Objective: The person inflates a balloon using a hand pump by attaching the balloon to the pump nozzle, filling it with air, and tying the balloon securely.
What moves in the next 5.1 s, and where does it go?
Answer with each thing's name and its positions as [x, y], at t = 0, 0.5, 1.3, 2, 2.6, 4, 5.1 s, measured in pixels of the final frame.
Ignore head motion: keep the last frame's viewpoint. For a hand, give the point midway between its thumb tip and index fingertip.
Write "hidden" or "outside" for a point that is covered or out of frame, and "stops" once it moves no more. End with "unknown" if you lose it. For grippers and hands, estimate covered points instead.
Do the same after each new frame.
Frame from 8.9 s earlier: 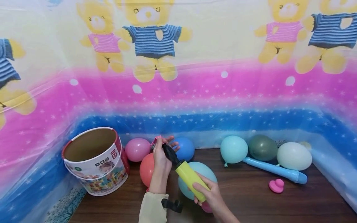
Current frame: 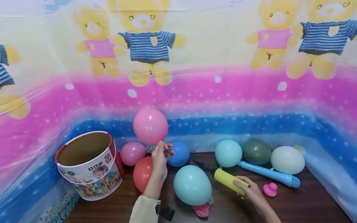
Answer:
yellow hand pump: [224, 178] [219, 181] stops
pink balloon: [151, 126] [160, 128] [175, 129] [160, 129] [158, 123] [199, 147] [195, 168]
left hand: [162, 143] [169, 145] [185, 146] [171, 142] [169, 143] [182, 160] [176, 151]
right hand: [228, 174] [224, 179] [182, 147] [177, 171] [194, 167] [181, 155] [179, 151]

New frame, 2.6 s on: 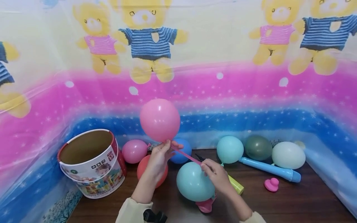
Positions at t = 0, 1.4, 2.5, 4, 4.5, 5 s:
pink balloon: [160, 120] [202, 144] [198, 165] [199, 157] [197, 151] [202, 148]
left hand: [173, 141] [185, 157] [179, 148] [185, 149] [187, 147] [189, 146]
right hand: [197, 164] [184, 152] [182, 148] [186, 151] [190, 148] [190, 143]

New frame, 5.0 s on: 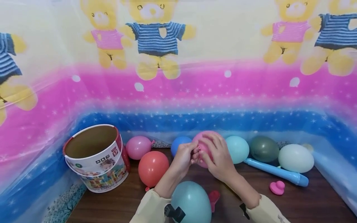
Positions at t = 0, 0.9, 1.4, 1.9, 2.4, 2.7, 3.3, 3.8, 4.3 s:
pink balloon: [208, 147] [212, 153] [214, 155] [212, 166] [210, 175] [211, 167] [211, 157] [215, 144] [210, 146]
left hand: [194, 145] [195, 143] [213, 133] [213, 140] [212, 147] [211, 140] [198, 145] [187, 153] [178, 147]

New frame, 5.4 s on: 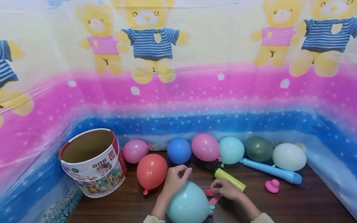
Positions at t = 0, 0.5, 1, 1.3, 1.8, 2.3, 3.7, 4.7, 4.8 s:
yellow hand pump: [225, 178] [225, 178] [225, 178] [225, 178] [225, 178] [225, 178] [226, 175] [227, 167] [228, 165]
uninflated red balloon: [209, 193] [208, 187] [216, 195] [216, 195] [216, 195] [216, 195] [208, 196] [185, 172] [183, 172]
large mint balloon: [189, 203] [189, 203] [189, 203] [189, 203] [185, 206] [183, 203] [155, 196] [149, 193] [149, 193]
left hand: [188, 168] [191, 170] [197, 174] [213, 188] [224, 208] [216, 198] [190, 194] [182, 163] [181, 162]
right hand: [207, 187] [206, 180] [208, 181] [209, 180] [211, 178] [216, 172] [228, 172] [233, 163] [234, 161]

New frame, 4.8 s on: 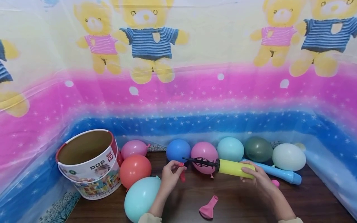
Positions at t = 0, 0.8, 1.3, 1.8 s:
yellow hand pump: [229, 168] [223, 167] [213, 168] [201, 166]
uninflated red balloon: [182, 173] [181, 166] [171, 149] [165, 137]
left hand: [180, 163] [182, 162] [171, 146] [168, 134]
right hand: [233, 162] [228, 160] [216, 165] [203, 162]

